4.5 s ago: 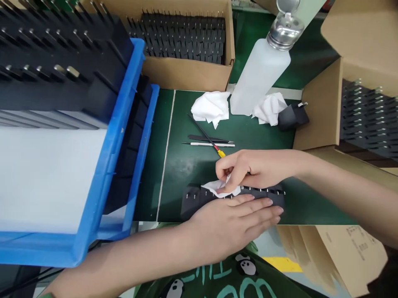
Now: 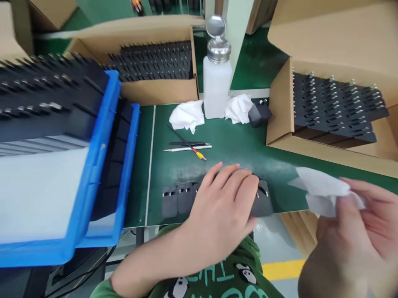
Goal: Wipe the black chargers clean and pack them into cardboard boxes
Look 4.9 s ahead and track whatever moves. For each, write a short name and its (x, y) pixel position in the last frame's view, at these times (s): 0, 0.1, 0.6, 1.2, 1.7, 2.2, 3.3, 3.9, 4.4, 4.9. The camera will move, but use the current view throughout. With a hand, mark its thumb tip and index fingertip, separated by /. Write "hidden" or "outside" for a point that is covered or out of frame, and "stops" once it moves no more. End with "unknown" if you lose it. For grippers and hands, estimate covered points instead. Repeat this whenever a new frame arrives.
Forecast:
white wiping cloth: hidden (287, 177) (247, 176) stops
black two-pin charger: hidden (253, 215) (139, 234) (144, 247) (158, 252) (161, 246) (161, 243) (162, 241) stops
black tweezers: (188, 144) (188, 144) (184, 146) (230, 121) outside outside outside outside outside outside
left hand: (245, 205)/(255, 184) (246, 227)/(241, 192) (168, 230)/(132, 213) (172, 234)/(133, 236) (186, 243)/(150, 240) (188, 242)/(154, 234) (186, 238)/(153, 232) (188, 237)/(155, 230) stops

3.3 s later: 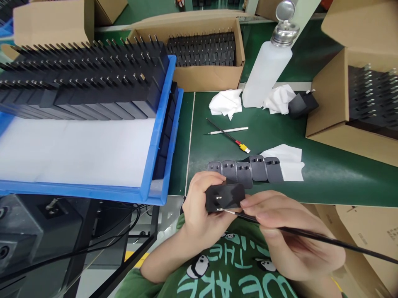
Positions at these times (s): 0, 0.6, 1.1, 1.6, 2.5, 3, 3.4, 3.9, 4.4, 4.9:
black two-pin charger: (225, 197) (225, 196) (227, 196) (226, 197) (227, 195) (227, 196) (221, 196) (222, 204) (222, 208) (222, 208)
black tweezers: (311, 236) (306, 233) (301, 229) (298, 229) (299, 231) (303, 243) (312, 248) (326, 256) (324, 272) (321, 268)
left hand: (242, 199)/(224, 184) (245, 199)/(224, 183) (247, 200)/(226, 184) (246, 200)/(226, 183) (245, 200)/(226, 183) (244, 195)/(226, 183) (236, 191)/(216, 184) (225, 198)/(227, 177) (222, 203)/(226, 181) (222, 203)/(226, 182)

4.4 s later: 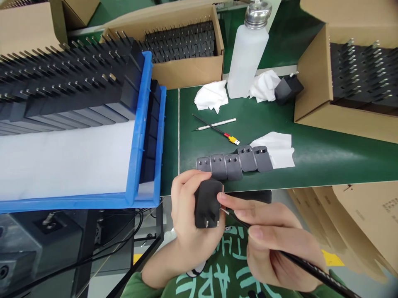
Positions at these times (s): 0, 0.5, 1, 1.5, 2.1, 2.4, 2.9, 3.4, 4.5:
black tweezers: (292, 258) (292, 255) (294, 254) (293, 251) (293, 251) (293, 250) (291, 249) (290, 247) (291, 246)
right hand: (255, 234)/(245, 239) (253, 231)/(246, 236) (257, 235)/(247, 236) (256, 232)/(248, 235) (250, 232)/(248, 230) (251, 232)/(249, 233) (250, 231)/(246, 229) (253, 232)/(245, 230) (251, 230)/(244, 232)

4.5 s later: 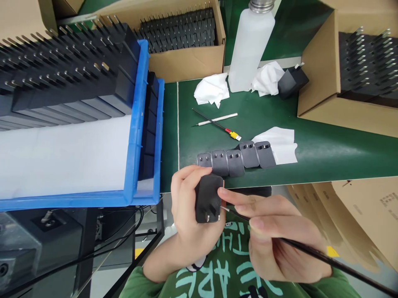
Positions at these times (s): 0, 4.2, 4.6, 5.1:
black two-pin charger: (209, 198) (190, 194) (99, 252) outside
black tweezers: (300, 246) (334, 230) (175, 292) outside
left hand: (211, 193)/(210, 171) (203, 181)/(194, 169) (122, 228)/(97, 217) (29, 296)/(7, 287)
right hand: (255, 228)/(250, 231) (277, 220)/(266, 216) (165, 278)/(159, 290) outside

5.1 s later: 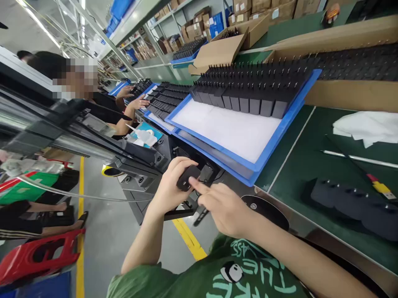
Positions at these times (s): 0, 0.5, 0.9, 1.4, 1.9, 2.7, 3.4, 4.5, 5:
white wiping cloth: outside outside outside outside outside outside outside hidden (323, 217)
black two-pin charger: (188, 178) (253, 197) (311, 204) (303, 187) (299, 178) (304, 186) (311, 189) stops
black tweezers: (203, 214) outside outside outside stops
left hand: (194, 175)/(198, 165) (265, 212)/(268, 192) (311, 204)/(304, 177) (317, 207)/(312, 164) (313, 193)/(307, 165) (302, 202)/(322, 169) (340, 212)/(346, 184) (337, 206)/(342, 183) (330, 199)/(341, 183)
right hand: (212, 204)/(206, 212) outside outside outside (343, 220)/(332, 209) outside outside unknown

